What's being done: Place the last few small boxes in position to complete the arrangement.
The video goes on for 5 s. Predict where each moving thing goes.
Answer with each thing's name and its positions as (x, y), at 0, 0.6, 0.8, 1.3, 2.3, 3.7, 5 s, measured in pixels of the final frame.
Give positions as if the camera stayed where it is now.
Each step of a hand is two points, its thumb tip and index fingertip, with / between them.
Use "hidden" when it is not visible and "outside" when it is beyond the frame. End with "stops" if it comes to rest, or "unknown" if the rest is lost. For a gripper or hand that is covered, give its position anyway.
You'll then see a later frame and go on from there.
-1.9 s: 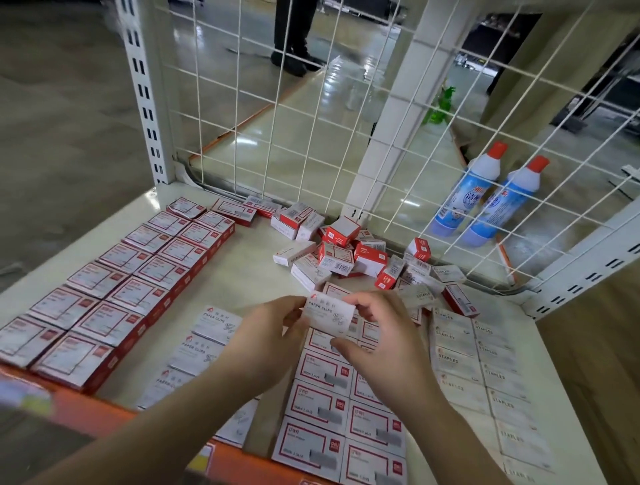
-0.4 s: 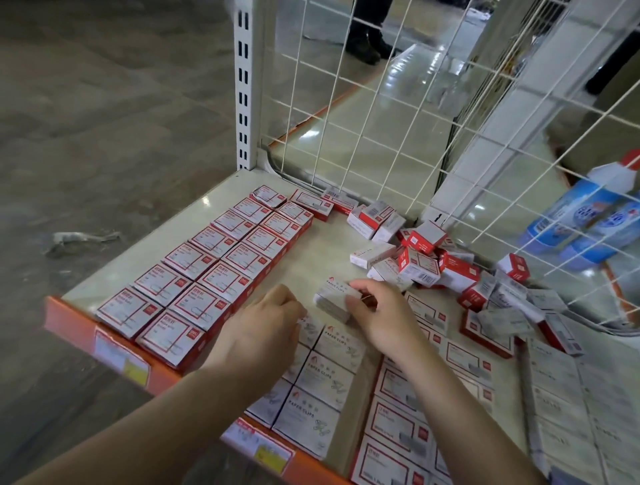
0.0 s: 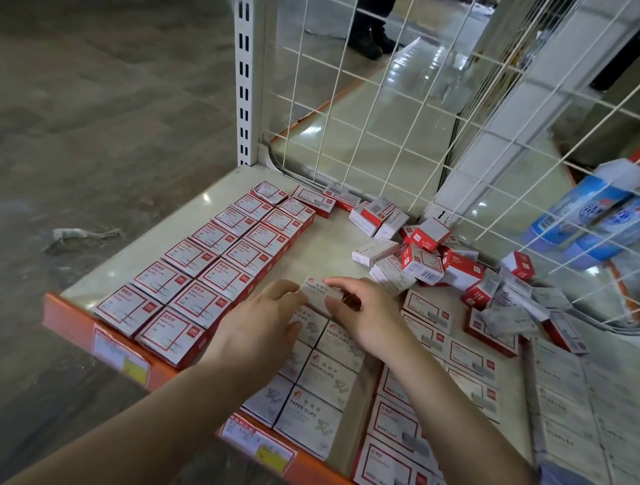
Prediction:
white paper clips box: (392, 274) (392, 274) (392, 274) (392, 274) (387, 273) (385, 319) (365, 312)
left hand: (310, 305)/(322, 272) (303, 307)/(314, 279) (303, 307)/(314, 280) (315, 300)/(323, 274) (355, 308)/(360, 282) (360, 309)/(369, 282) (345, 315)/(343, 281)
right hand: (324, 292)/(320, 273) (325, 294)/(320, 273) (325, 296)/(321, 276) (356, 291)/(349, 275) (388, 278)/(410, 273) (386, 348)/(405, 316) (376, 305)/(370, 282)

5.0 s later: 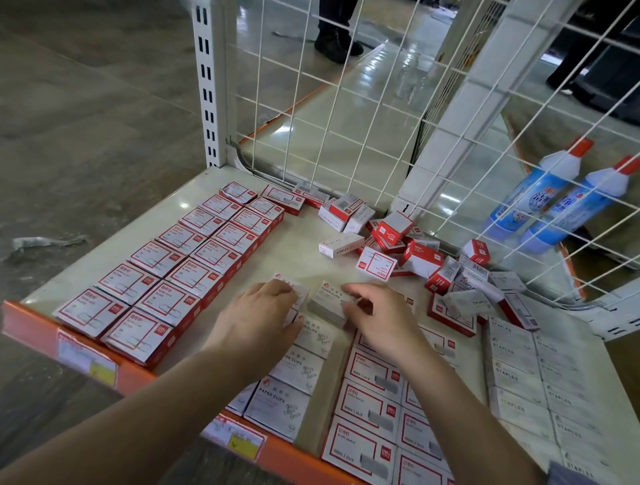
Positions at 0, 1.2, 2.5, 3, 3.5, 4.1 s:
small red and white box: (376, 264) (380, 262) (389, 281) (381, 306) (362, 292) (372, 316)
left hand: (312, 305)/(310, 273) (336, 298)/(345, 272) (341, 278)/(346, 241) (359, 305)/(362, 291) (338, 285)/(339, 284) (336, 274)/(342, 263)
right hand: (343, 295)/(338, 274) (387, 280)/(390, 259) (394, 270)/(388, 252) (378, 289)/(367, 272) (366, 310)/(362, 295) (369, 310)/(366, 301)

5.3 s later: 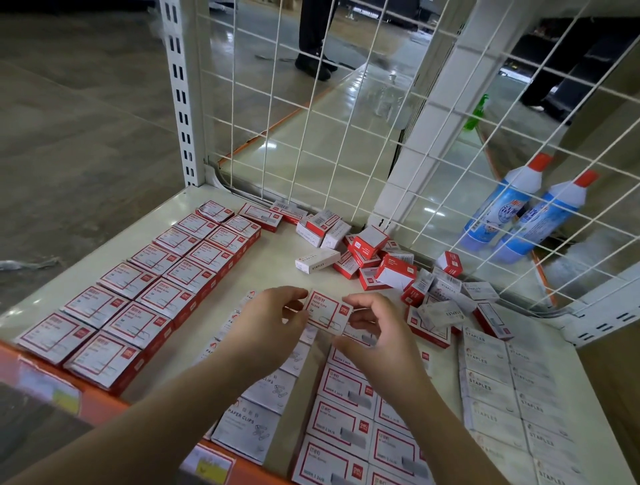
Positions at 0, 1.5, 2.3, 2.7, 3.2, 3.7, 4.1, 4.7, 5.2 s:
small red and white box: (327, 313) (235, 249) (76, 318) (88, 325) (81, 317) (58, 332) (60, 334) stops
left hand: (305, 299)/(309, 279) (156, 263)/(171, 240) (54, 315)/(94, 266) (92, 331)/(128, 284) (71, 315)/(115, 280) (40, 326)/(99, 290) (61, 341)/(105, 298) stops
right hand: (323, 332)/(342, 301) (237, 259)/(253, 236) (76, 331)/(104, 294) (86, 335)/(118, 303) (110, 351)/(127, 311) (91, 340)/(104, 303) (89, 344)/(105, 307) (92, 345)/(106, 311) (92, 346)/(108, 312)

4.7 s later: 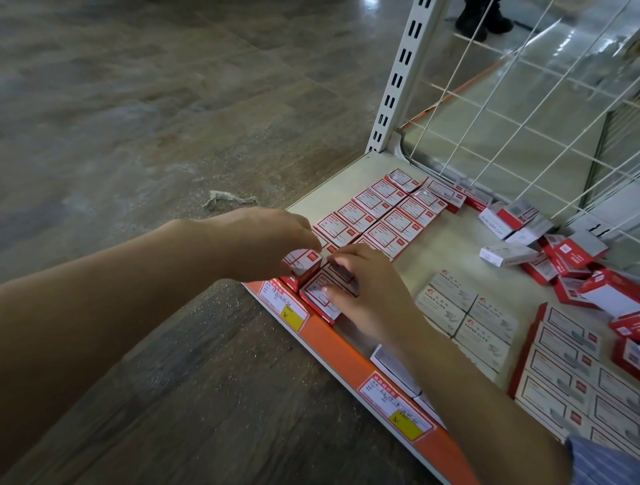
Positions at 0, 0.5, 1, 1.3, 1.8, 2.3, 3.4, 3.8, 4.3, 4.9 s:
small red and white box: (610, 292) (610, 292) (610, 292) (610, 292) (610, 292) (610, 292) (618, 293) (621, 328) (588, 341) (594, 345)
left hand: (302, 267)/(333, 245) (302, 268)/(332, 244) (303, 269)/(334, 244) (303, 273)/(336, 237) (370, 294)/(397, 260) (546, 333)/(538, 324) (595, 344)/(593, 321) (599, 296)/(582, 308) (578, 311)/(569, 332) (570, 324)/(579, 324)
right hand: (317, 280)/(324, 254) (318, 281)/(324, 255) (318, 280)/(324, 255) (316, 282)/(328, 256) (428, 287)/(421, 259) (557, 336)/(542, 318) (633, 302)/(639, 289) (624, 342)/(639, 332) (591, 374)/(608, 347) (593, 380)/(632, 344)

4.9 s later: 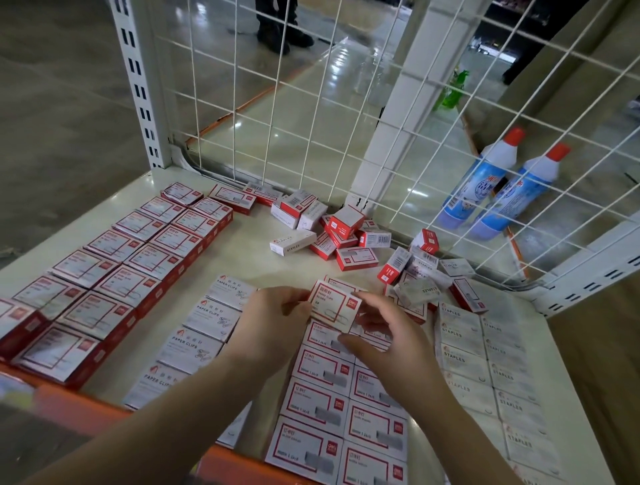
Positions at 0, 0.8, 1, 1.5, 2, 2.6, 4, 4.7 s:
small red and white box: (334, 305) (328, 308) (320, 308) (240, 301) (119, 316) (58, 345) stops
left hand: (312, 294)/(323, 290) (306, 303)/(313, 277) (287, 297)/(296, 269) (171, 281)/(184, 259) (13, 312)/(37, 301) (0, 333)/(36, 298) (2, 331)/(45, 292) outside/(45, 292)
right hand: (333, 336)/(348, 296) (327, 341)/(341, 314) (318, 341)/(332, 317) (233, 329)/(253, 298) (88, 347)/(135, 306) (20, 378)/(77, 323) (26, 374)/(71, 321) (28, 374)/(70, 313)

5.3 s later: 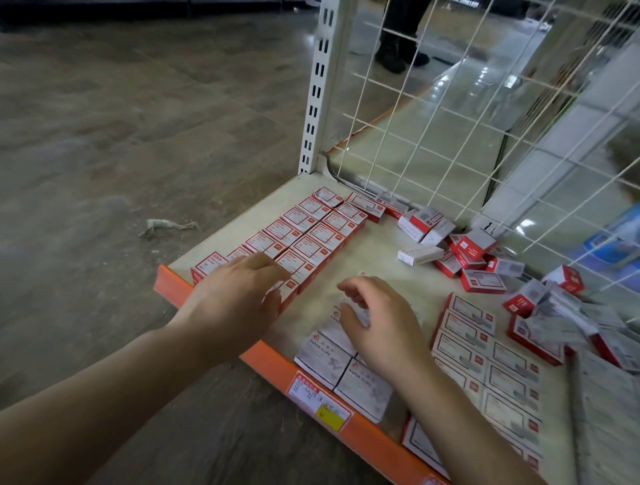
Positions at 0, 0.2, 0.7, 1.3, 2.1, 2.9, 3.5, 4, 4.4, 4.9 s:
white staples box: (555, 331) (555, 331) (555, 331) (554, 332) (532, 332) (513, 335) (490, 354) (497, 342) (497, 321) (484, 330)
left hand: (283, 280)/(298, 264) (309, 289)/(328, 270) (409, 322)/(426, 308) (501, 357)/(509, 328) (509, 349)/(510, 334) (495, 326)/(487, 341) (474, 331)/(467, 352) (484, 344)/(474, 324) (473, 324)/(480, 321) (458, 324)/(462, 317)
right hand: (335, 297)/(331, 274) (362, 302)/(352, 280) (458, 327)/(447, 304) (554, 334)/(561, 318) (552, 344)/(556, 329) (521, 357)/(537, 340) (527, 343)/(514, 311) (521, 326)/(522, 315) (528, 331)/(536, 294) (505, 354)/(508, 315)

